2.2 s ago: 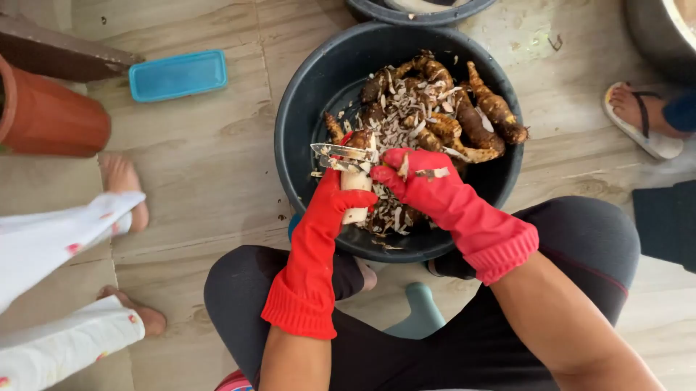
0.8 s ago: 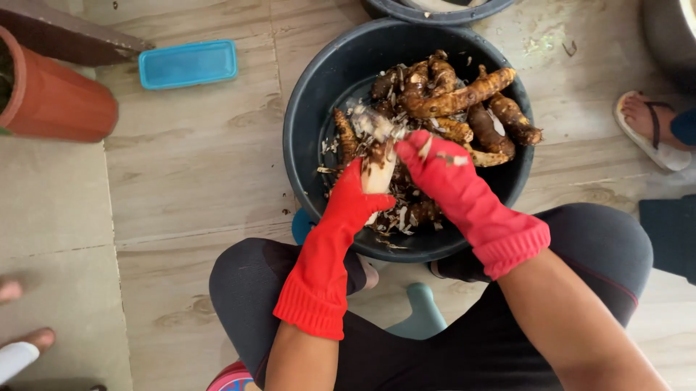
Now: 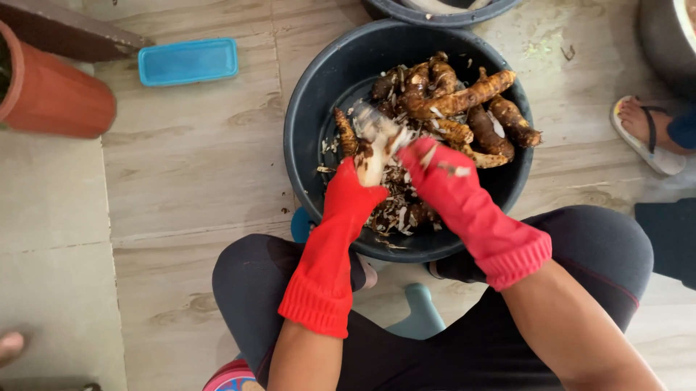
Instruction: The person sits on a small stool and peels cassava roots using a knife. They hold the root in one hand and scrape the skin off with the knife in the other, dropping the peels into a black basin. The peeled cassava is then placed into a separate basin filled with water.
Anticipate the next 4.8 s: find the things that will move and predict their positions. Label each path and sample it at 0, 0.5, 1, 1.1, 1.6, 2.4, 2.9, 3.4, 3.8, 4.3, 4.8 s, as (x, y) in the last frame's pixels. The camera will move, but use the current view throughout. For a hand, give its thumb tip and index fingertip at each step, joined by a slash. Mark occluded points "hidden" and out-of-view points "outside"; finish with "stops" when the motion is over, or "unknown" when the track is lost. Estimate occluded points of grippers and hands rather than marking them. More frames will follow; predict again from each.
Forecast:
yellow-handled peeler knife: (383, 130) (371, 156) (396, 125) (401, 118) (359, 164) (383, 134) (372, 146) (403, 109) (397, 109) (392, 117) (394, 116)
short, mostly peeled white cassava root: (371, 172) (375, 161) (384, 166) (393, 179) (367, 173) (371, 172) (379, 168) (385, 178) (379, 174) (375, 165) (375, 164)
left hand: (390, 191)/(357, 159) (382, 186)/(365, 166) (393, 187)/(363, 154) (401, 189)/(378, 155) (390, 210)/(383, 183) (392, 198)/(360, 164) (391, 203)/(370, 170) (401, 212)/(385, 170) (396, 208)/(382, 176) (393, 196)/(376, 177) (385, 205)/(363, 173)
right hand: (393, 159)/(406, 159) (388, 179)/(400, 171) (398, 153)/(394, 159) (407, 146)/(397, 154) (383, 185)/(386, 171) (398, 158)/(406, 153) (393, 166)/(401, 156) (419, 137)/(429, 131) (409, 147)/(418, 142) (403, 149)/(414, 147) (402, 150)/(412, 142)

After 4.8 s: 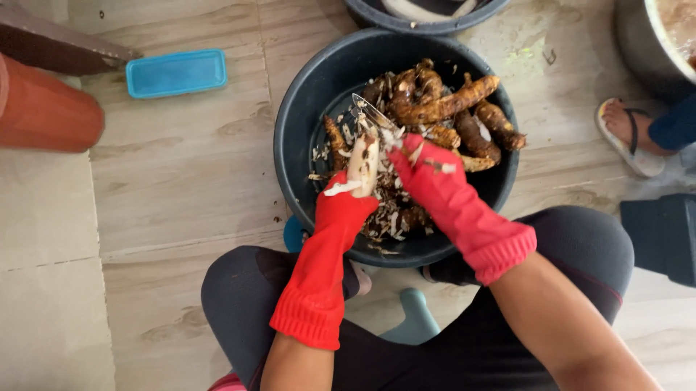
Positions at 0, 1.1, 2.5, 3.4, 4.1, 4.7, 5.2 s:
yellow-handled peeler knife: (381, 122) (382, 123) (395, 108) (382, 122) (385, 108) (377, 121) (401, 105)
short, mostly peeled white cassava root: (363, 169) (360, 172) (373, 170) (380, 177) (365, 168) (364, 177) (367, 174)
left hand: (374, 209)/(352, 178) (371, 201)/(347, 178) (385, 208)/(366, 172) (401, 206)/(387, 184) (380, 196)/(344, 167) (382, 204)/(367, 170) (386, 204)/(375, 175)
right hand: (389, 155)/(399, 146) (399, 159)/(404, 165) (389, 148)/(400, 152) (391, 154)/(402, 131) (396, 147)/(411, 153) (380, 169)/(388, 166) (415, 127)/(427, 129)

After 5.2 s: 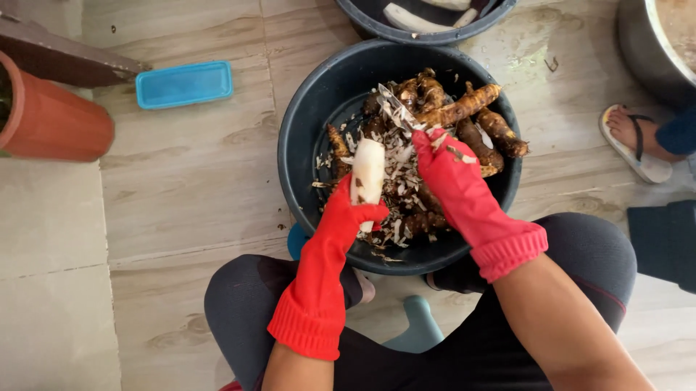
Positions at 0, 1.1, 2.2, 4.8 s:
yellow-handled peeler knife: (401, 114) (363, 144) (346, 181) hidden
short, mostly peeled white cassava root: (368, 182) (362, 175) (358, 176) (425, 4)
left hand: (386, 212)/(376, 183) (368, 215)/(358, 173) (328, 165)/(371, 180) (343, 161)/(329, 159)
right hand: (415, 136)/(427, 138) (393, 165)/(404, 163) (380, 190)/(404, 193) unknown

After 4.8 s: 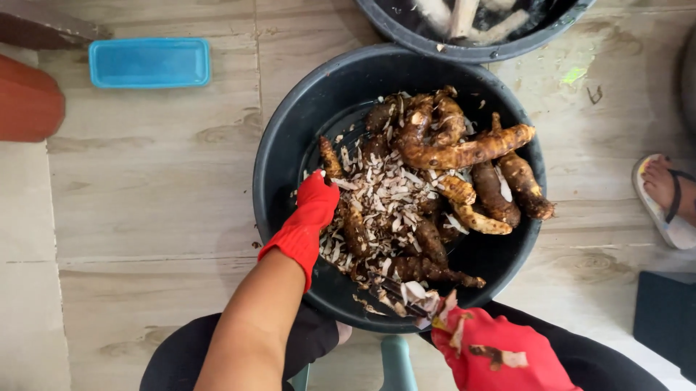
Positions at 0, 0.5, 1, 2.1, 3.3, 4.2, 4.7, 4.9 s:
yellow-handled peeler knife: hidden (418, 287) (369, 227) (371, 215) (374, 231) (379, 213) (404, 180) (399, 188)
long curved brown cassava root: (335, 185) (334, 206) (375, 213) (365, 233) (351, 239) (350, 240) (341, 263) (348, 292)
left hand: (334, 180)/(319, 172) (346, 224)/(328, 216) (369, 281)/(369, 260) (358, 298)/(343, 246) (367, 263)/(342, 224) (363, 257)/(345, 213) (373, 253)/(344, 208) (392, 296)/(370, 235)

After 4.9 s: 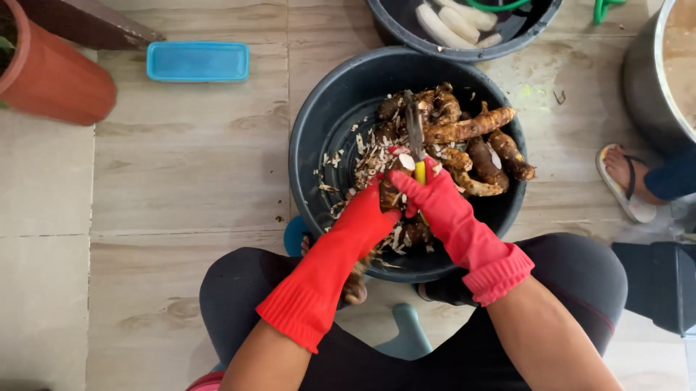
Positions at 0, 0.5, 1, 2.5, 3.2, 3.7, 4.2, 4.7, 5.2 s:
yellow-handled peeler knife: (415, 136) (398, 142) (373, 158) (426, 120) (427, 115) (386, 124) (412, 115) (377, 153) (374, 152)
long curved brown cassava root: (373, 226) (378, 179) (369, 184) (371, 170) (370, 176) stops
left hand: (414, 214)/(391, 179) (391, 190)/(380, 170) (386, 194)/(371, 168) (394, 193)/(366, 165) (390, 215)/(378, 186) (383, 202)/(369, 171) (377, 205)/(365, 169) (389, 197)/(373, 173) (373, 198)/(364, 176)
right hand: (391, 171)/(398, 154) (408, 174)/(418, 171) (396, 182)/(405, 177) (427, 149)/(427, 156) (431, 146)/(430, 157) (423, 146)/(424, 158) (422, 150)/(426, 154) (395, 172)/(397, 176) (395, 180)/(403, 182)

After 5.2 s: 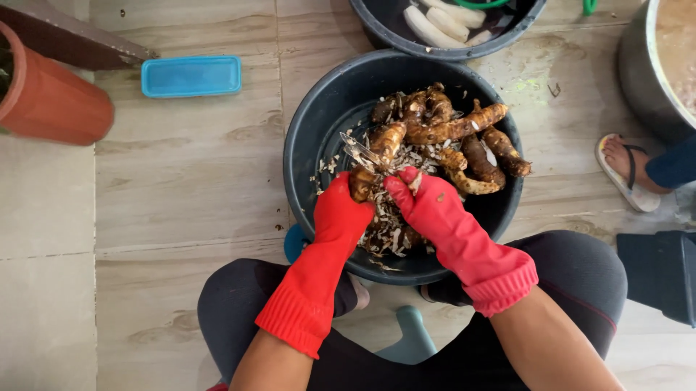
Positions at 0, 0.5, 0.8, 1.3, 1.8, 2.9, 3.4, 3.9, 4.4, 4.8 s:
yellow-handled peeler knife: (367, 156) (397, 127) (411, 121) (382, 150) (405, 117) (435, 104) (407, 117) (350, 162) (373, 139) (359, 149)
left hand: (367, 202)/(357, 181) (361, 196)/(348, 167) (357, 199)/(354, 174) (353, 200)/(354, 177) (358, 207)/(349, 175) (372, 215)/(362, 179) (379, 216)/(367, 179) (382, 204)/(371, 178) (386, 210)/(377, 183) (389, 204)/(378, 179)
right hand: (389, 184)/(397, 184) (409, 168)/(416, 168) (419, 153)/(430, 158) (398, 171)/(412, 183) (412, 152)/(423, 161) (426, 139)/(434, 151) (420, 143)/(425, 147) (378, 178)/(387, 168) (395, 160)/(402, 167) (387, 172)/(396, 168)

